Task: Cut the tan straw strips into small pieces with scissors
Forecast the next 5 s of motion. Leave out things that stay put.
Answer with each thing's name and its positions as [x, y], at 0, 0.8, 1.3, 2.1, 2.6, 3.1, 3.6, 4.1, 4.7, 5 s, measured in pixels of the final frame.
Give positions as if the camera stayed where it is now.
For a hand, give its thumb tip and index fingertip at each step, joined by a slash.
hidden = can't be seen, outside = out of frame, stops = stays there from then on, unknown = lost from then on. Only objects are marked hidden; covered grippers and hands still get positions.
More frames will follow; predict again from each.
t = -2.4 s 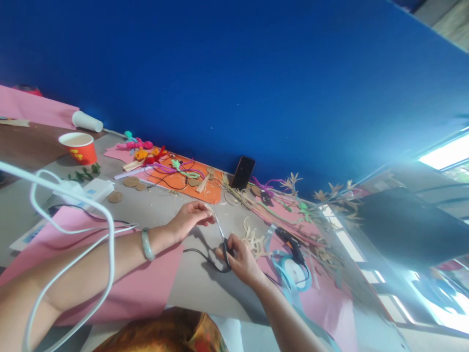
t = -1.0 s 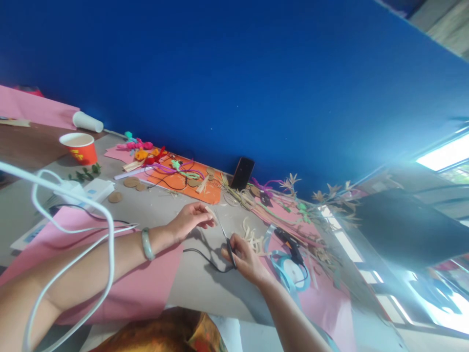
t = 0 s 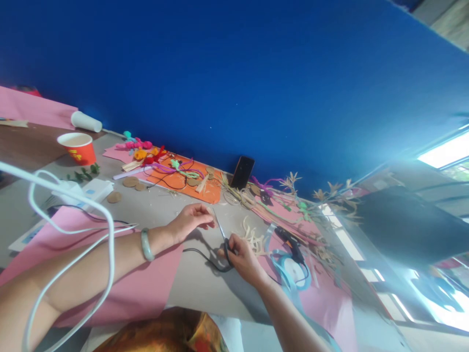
black-handled scissors: [224, 241] [229, 241] [227, 242] [227, 242] [227, 243] [227, 242] [238, 220] [235, 221] [233, 224] [227, 226]
tan straw strip: [211, 212] [216, 223] [217, 226] [217, 227] [216, 228] [217, 230] [220, 228] [221, 229] [220, 228] [217, 229]
left hand: [215, 217]/[211, 218] [217, 218]/[216, 225] [216, 222]/[216, 226] [215, 221]/[214, 226] [215, 223]/[214, 226] [216, 222]/[215, 227] [219, 223]/[217, 227] [220, 228]/[219, 231] [220, 230]/[218, 229] [217, 225]/[215, 227]
right hand: [220, 248]/[234, 250] [225, 247]/[235, 251] [222, 251]/[234, 253] [222, 250]/[233, 253] [223, 252]/[234, 255] [222, 249]/[236, 253] [227, 227]/[227, 231] [225, 232]/[228, 235] [223, 231]/[232, 234] [217, 234]/[225, 238]

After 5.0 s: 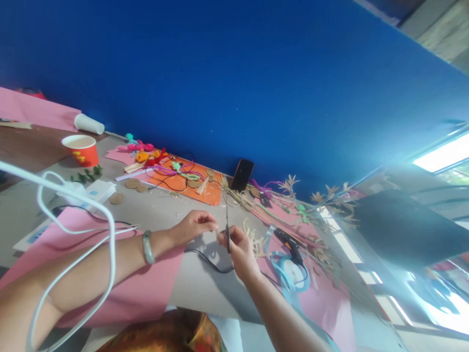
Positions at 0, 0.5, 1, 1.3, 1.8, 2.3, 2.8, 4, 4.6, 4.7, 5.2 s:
black-handled scissors: [227, 228] [225, 243] [223, 242] [223, 241] [228, 241] [226, 244] [226, 245] [226, 246] [225, 245] [228, 242] [235, 230]
tan straw strip: [218, 231] [217, 229] [216, 228] [216, 228] [214, 220] [210, 215] [210, 214] [211, 216] [210, 215] [210, 214] hidden
left hand: [218, 226]/[216, 228] [215, 223]/[216, 226] [215, 223]/[215, 226] [215, 224]/[215, 227] [216, 221]/[214, 225] [214, 217]/[209, 216] [213, 216]/[208, 216] [212, 217]/[209, 216] [213, 217]/[208, 216] [213, 217]/[209, 216] [208, 216]/[207, 219]
right hand: [218, 235]/[226, 239] [218, 252]/[230, 255] [219, 250]/[230, 254] [220, 251]/[231, 255] [223, 248]/[233, 254] [222, 251]/[232, 259] [221, 253]/[232, 259] [221, 253]/[232, 259] [219, 253]/[233, 258] [220, 251]/[234, 256] [228, 235]/[236, 239]

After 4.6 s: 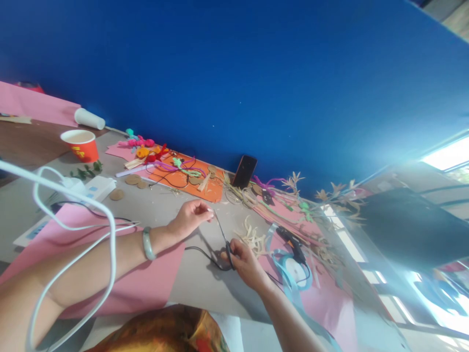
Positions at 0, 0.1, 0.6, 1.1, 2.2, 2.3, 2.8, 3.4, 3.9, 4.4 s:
black-handled scissors: [226, 242] [229, 240] [237, 227] [225, 197] [234, 218] [236, 220] [274, 226] [273, 243] [274, 241] [277, 246]
tan straw strip: hidden hidden hidden [194, 221] [199, 228] [203, 227] [200, 220] [197, 212] stops
left hand: [214, 214]/[210, 213] [214, 214]/[210, 214] [209, 213]/[208, 216] [192, 209]/[191, 212] [199, 220]/[207, 224] [200, 226]/[207, 230] [202, 242]/[201, 243] [206, 246]/[204, 245] [209, 241]/[210, 241] [206, 240]/[209, 241]
right hand: [220, 251]/[235, 256] [221, 249]/[235, 254] [230, 233]/[238, 237] [225, 203]/[229, 203] unknown

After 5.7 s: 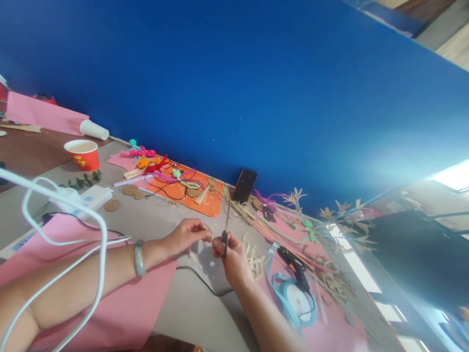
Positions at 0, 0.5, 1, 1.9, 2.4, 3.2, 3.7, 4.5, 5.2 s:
black-handled scissors: [225, 234] [226, 235] [218, 243] [217, 244] [219, 243] [214, 243] [214, 243] [216, 242] [228, 238]
tan straw strip: [210, 241] [210, 239] [208, 230] [208, 233] [208, 232] [200, 213] [200, 213] [201, 211] [216, 245]
left hand: [212, 234]/[209, 236] [211, 230]/[208, 234] [206, 223]/[207, 229] [206, 225]/[207, 230] [207, 223]/[206, 229] [203, 213]/[198, 215] [202, 214]/[199, 215] [204, 214]/[200, 215] [214, 241]/[212, 242]
right hand: [214, 242]/[224, 245] [213, 242]/[223, 246] [213, 254]/[224, 255] [212, 260]/[226, 257] [212, 252]/[227, 254] [210, 255]/[221, 257] [210, 254]/[224, 257] [211, 251]/[224, 256] [217, 252]/[222, 254]

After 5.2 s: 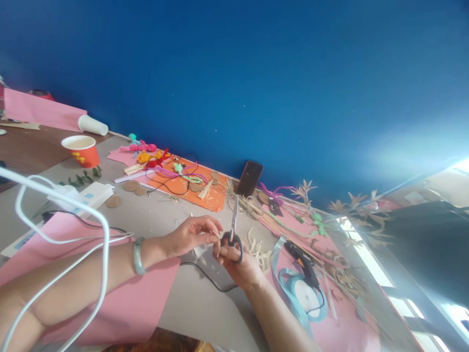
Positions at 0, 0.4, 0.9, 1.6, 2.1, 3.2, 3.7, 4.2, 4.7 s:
black-handled scissors: [232, 235] [232, 236] [230, 235] [221, 238] [220, 241] [227, 239] [222, 241] [222, 241] [244, 216]
tan straw strip: [219, 242] [219, 242] [216, 237] [212, 224] [210, 222] [206, 210] [205, 209] [205, 209] [250, 229]
left hand: [217, 238]/[215, 239] [219, 240]/[217, 241] [216, 233]/[215, 238] [210, 220]/[212, 224] [209, 222]/[212, 226] [208, 214]/[206, 217] [207, 213]/[203, 214] [207, 213]/[204, 214] [201, 220]/[202, 219]
right hand: [221, 249]/[226, 251] [219, 253]/[226, 253] [216, 245]/[229, 247] [216, 249]/[230, 249] [215, 252]/[231, 251] [223, 246]/[232, 248] [219, 251]/[231, 252] [217, 251]/[231, 251] [236, 223]/[244, 227]

